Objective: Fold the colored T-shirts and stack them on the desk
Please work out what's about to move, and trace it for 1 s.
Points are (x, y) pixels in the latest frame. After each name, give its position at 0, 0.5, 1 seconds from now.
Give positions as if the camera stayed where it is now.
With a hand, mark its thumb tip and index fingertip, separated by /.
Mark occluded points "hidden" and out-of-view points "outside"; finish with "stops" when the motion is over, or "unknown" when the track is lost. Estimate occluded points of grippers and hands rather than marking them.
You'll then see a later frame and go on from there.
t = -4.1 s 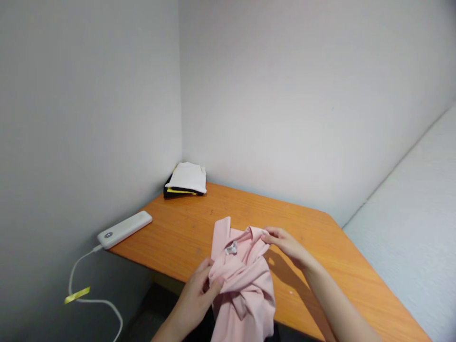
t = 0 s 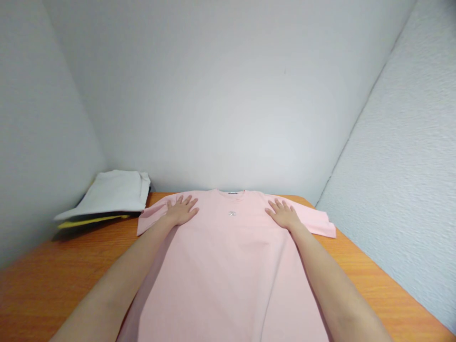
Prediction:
pink T-shirt: (232, 261) (234, 286) (236, 334)
left hand: (198, 209)/(197, 200) (200, 221)/(200, 205) outside
right hand: (266, 210)/(269, 202) (279, 211)/(283, 203) outside

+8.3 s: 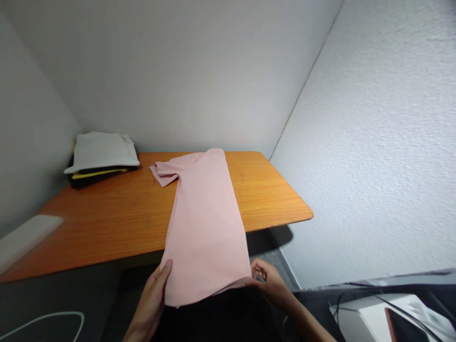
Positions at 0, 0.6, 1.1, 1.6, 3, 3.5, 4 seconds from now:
pink T-shirt: (207, 223) (206, 210) (199, 195) (197, 187) (197, 190) (202, 184) (202, 192)
left hand: (175, 263)/(180, 255) (183, 271)/(186, 266) (165, 201)/(167, 205) (151, 158)/(150, 170) (150, 161)/(150, 161) (195, 161)/(194, 155) (181, 179)/(186, 173)

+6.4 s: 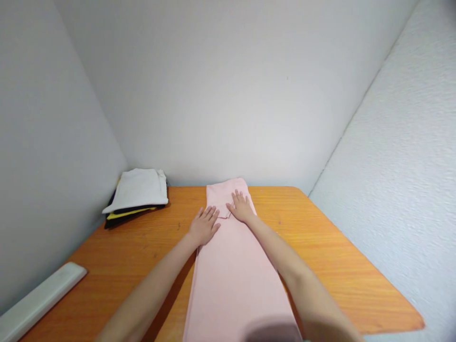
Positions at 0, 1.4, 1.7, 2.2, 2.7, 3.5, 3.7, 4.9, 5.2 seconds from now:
pink T-shirt: (234, 256) (237, 278) (235, 276) (239, 304) (246, 282) (235, 248) (236, 246) (235, 249) (239, 270)
left hand: (220, 229)/(220, 216) outside outside outside unknown
right hand: (227, 208)/(233, 197) outside/(295, 325) (301, 341)/(276, 329) outside (317, 308)/(303, 293) (256, 214)/(260, 213) (256, 215)/(260, 214) (235, 225)/(238, 213) (260, 247)/(261, 239)

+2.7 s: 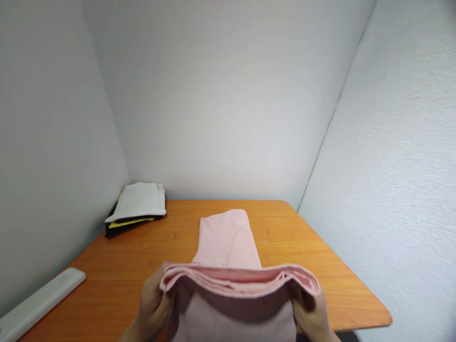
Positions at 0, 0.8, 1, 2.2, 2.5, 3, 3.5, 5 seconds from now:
pink T-shirt: (234, 276) (227, 256) (228, 253) (227, 256) (230, 274) (228, 274) (296, 260) (283, 227)
right hand: (285, 284)/(277, 276) (246, 221)/(250, 221) (246, 222)/(250, 222) (227, 231)/(230, 221) (248, 248)/(249, 241) (278, 287)/(282, 287) (353, 272)/(358, 273) unknown

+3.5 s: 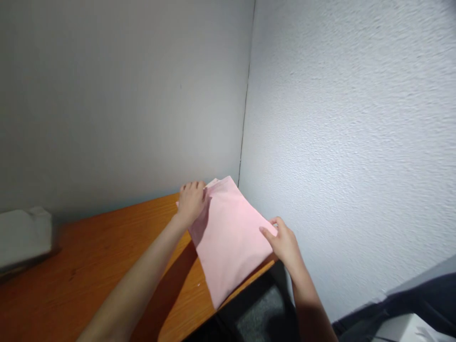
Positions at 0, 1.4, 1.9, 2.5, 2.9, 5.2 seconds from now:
pink T-shirt: (228, 236) (214, 210) stops
white T-shirt: (23, 237) (23, 237) outside (147, 307) (135, 323) (165, 325)
left hand: (208, 195)/(205, 192) (69, 246)/(59, 231) outside outside (167, 332)/(161, 311) unknown

